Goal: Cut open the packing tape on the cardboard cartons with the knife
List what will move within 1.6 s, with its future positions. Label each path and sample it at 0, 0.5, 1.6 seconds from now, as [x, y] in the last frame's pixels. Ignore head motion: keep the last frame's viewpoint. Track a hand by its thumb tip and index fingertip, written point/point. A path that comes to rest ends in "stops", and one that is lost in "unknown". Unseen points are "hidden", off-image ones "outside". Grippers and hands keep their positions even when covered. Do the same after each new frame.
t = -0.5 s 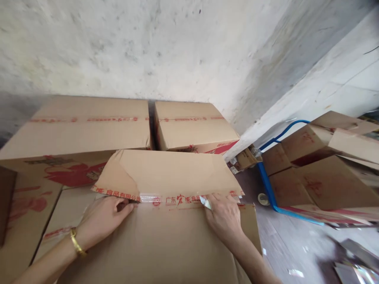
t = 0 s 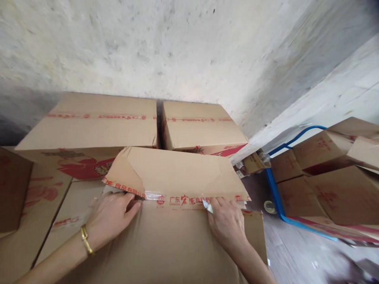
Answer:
left hand: [136, 200]/[128, 208] [140, 201]/[134, 209] [143, 203]/[132, 207]

